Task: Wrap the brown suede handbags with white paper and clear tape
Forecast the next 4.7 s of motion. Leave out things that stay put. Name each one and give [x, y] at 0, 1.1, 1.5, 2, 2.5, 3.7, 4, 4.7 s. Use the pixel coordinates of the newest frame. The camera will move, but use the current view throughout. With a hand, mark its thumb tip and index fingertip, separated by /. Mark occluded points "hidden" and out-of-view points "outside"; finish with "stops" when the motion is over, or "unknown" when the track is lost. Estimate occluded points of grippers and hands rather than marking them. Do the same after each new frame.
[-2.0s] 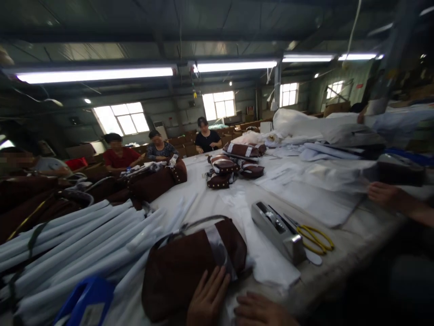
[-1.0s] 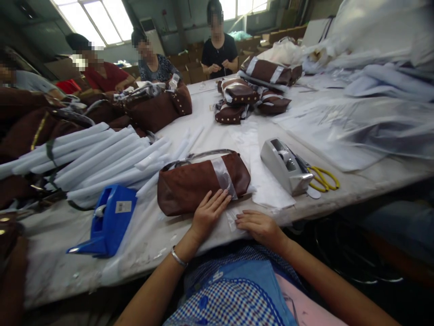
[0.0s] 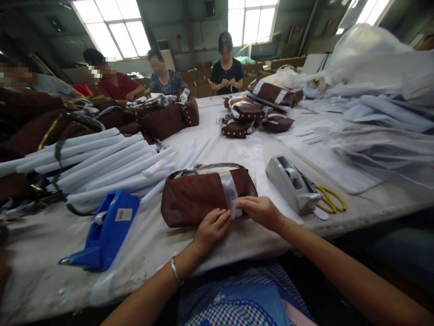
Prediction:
piece of clear tape: hidden hidden hidden hidden hidden [318, 202] [320, 207] [283, 220]
left hand: [225, 222]/[234, 217] [225, 221]/[233, 216] [226, 220]/[239, 210] [220, 217]/[236, 200] [218, 217]/[235, 200] unknown
right hand: [242, 206]/[233, 206] [234, 198]/[228, 189] [233, 194]/[230, 184] [300, 183]/[301, 173] [312, 180]/[309, 182] [318, 210]/[315, 208] [322, 211]/[317, 209] [288, 222]/[280, 221]

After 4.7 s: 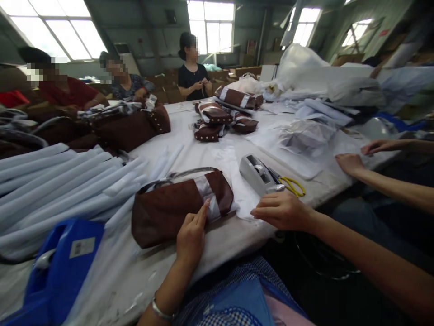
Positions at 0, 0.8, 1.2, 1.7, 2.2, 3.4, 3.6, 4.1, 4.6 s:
brown suede handbag: [182, 207] [178, 210] [179, 210] [179, 207] [184, 201] [173, 200] [173, 200] [167, 193] [167, 191]
white paper strip: [207, 196] [206, 198] [206, 198] [202, 192] [205, 190] [191, 180] [194, 181] [182, 168] [181, 167]
white paper strip: hidden hidden hidden hidden hidden hidden hidden [234, 178] [226, 216]
piece of clear tape: [254, 215] [205, 201] [206, 197] hidden hidden hidden hidden hidden hidden
left hand: [195, 227]/[206, 201] [198, 225]/[206, 206] [203, 224]/[210, 207] [204, 225]/[210, 211] [154, 250]/[169, 233] [165, 250]/[160, 233] [159, 244]/[158, 229] [149, 232]/[137, 220] [148, 230]/[136, 217]
right hand: [258, 215]/[252, 216] [207, 201]/[210, 197] [204, 194]/[207, 182] [214, 216]/[201, 204] [221, 206]/[206, 199] [178, 233]/[178, 222] [181, 232]/[178, 223] [240, 201]/[235, 195] [224, 257]/[217, 255]

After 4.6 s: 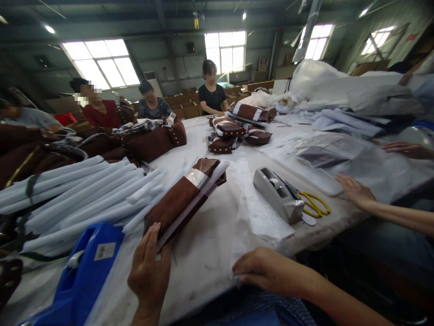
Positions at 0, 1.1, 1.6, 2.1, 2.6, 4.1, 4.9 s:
brown suede handbag: [183, 201] [209, 199] [213, 222] [208, 222] [198, 221] [223, 231] [229, 233]
white paper strip: [197, 178] [231, 186] [242, 215] [231, 211] [218, 205] [254, 223] [263, 229]
white paper strip: [241, 231] [200, 249] hidden hidden hidden [196, 204] [194, 207]
left hand: [165, 239]/[155, 225] [183, 243]/[189, 233] [201, 261]/[209, 253] [197, 259]/[205, 251] [186, 261]/[196, 252] [212, 275]/[219, 267] [214, 274]/[222, 267]
right hand: [240, 276]/[232, 274] [212, 283]/[197, 262] [203, 195]/[192, 204] [207, 194]/[203, 199] [195, 200]/[189, 201] [196, 208]/[203, 208] [196, 215]/[196, 206]

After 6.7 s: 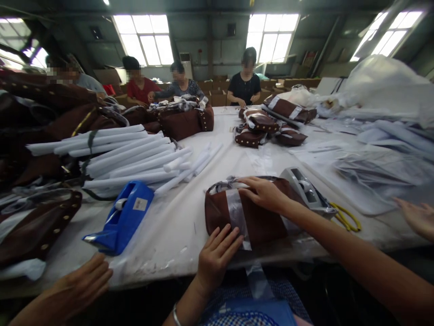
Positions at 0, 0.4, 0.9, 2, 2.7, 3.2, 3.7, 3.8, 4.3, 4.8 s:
brown suede handbag: [256, 216] [256, 214] [257, 216] [261, 207] [259, 214] [260, 213] [260, 214] [259, 215] [258, 213] [256, 212]
white paper strip: [289, 223] [285, 213] [287, 219] [287, 203] [285, 211] [285, 210] stops
left hand: [231, 246]/[243, 238] [232, 247]/[243, 240] [232, 247]/[243, 240] [230, 236]/[243, 229] [231, 250]/[244, 243] [233, 256]/[244, 246] [233, 259]/[240, 249] [233, 260]/[241, 249] [228, 263]/[241, 253] [228, 263]/[237, 250]
right hand: [241, 191]/[235, 184] [218, 191]/[235, 198] [216, 193]/[218, 195] [250, 292]/[243, 290] [256, 301]/[249, 298] [261, 269]/[248, 265] [253, 268]/[241, 264] [255, 278]/[244, 272] [253, 263]/[243, 259] [243, 236]/[234, 235]

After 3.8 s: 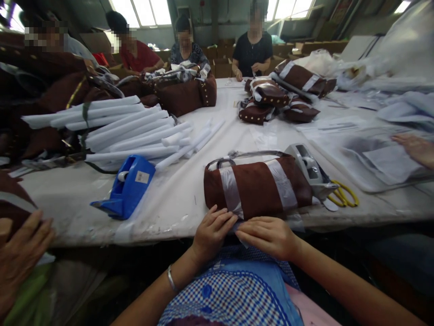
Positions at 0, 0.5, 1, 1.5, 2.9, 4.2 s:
brown suede handbag: [257, 187] [255, 186] [254, 185] [255, 185] [249, 190] [250, 186]
white paper strip: [281, 184] [281, 184] [280, 182] [281, 182] [283, 182] [274, 171]
piece of clear tape: hidden hidden hidden hidden [333, 186] [230, 207]
left hand: [229, 226]/[236, 217] [224, 228]/[236, 221] [224, 228]/[232, 217] [229, 231]/[240, 219] [228, 224]/[235, 210] [227, 223]/[225, 201]
right hand: [247, 239]/[237, 234] [246, 227]/[237, 224] [239, 206]/[231, 204] [230, 200]/[234, 191] [355, 191]/[345, 191] [235, 208]/[237, 208]

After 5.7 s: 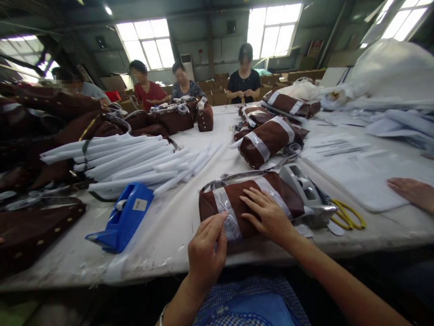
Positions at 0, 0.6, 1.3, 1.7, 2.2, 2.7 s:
brown suede handbag: [248, 206] [246, 205] [231, 202] [230, 218] [230, 215] [230, 212]
white paper strip: [273, 195] [271, 198] [257, 197] [257, 212] [252, 212] [253, 222]
white paper strip: [226, 213] [224, 212] [200, 210] [198, 226] [199, 222] [200, 203]
left hand: [223, 229]/[228, 212] [213, 208]/[190, 200] [190, 216]/[180, 198] [184, 212]/[175, 197] [219, 202]/[216, 182] [230, 210]/[229, 189]
right hand: [244, 211]/[240, 196] [279, 192]/[286, 179] [269, 193]/[273, 179] [267, 194]/[268, 190] [261, 193]/[260, 193] [236, 206]/[235, 185]

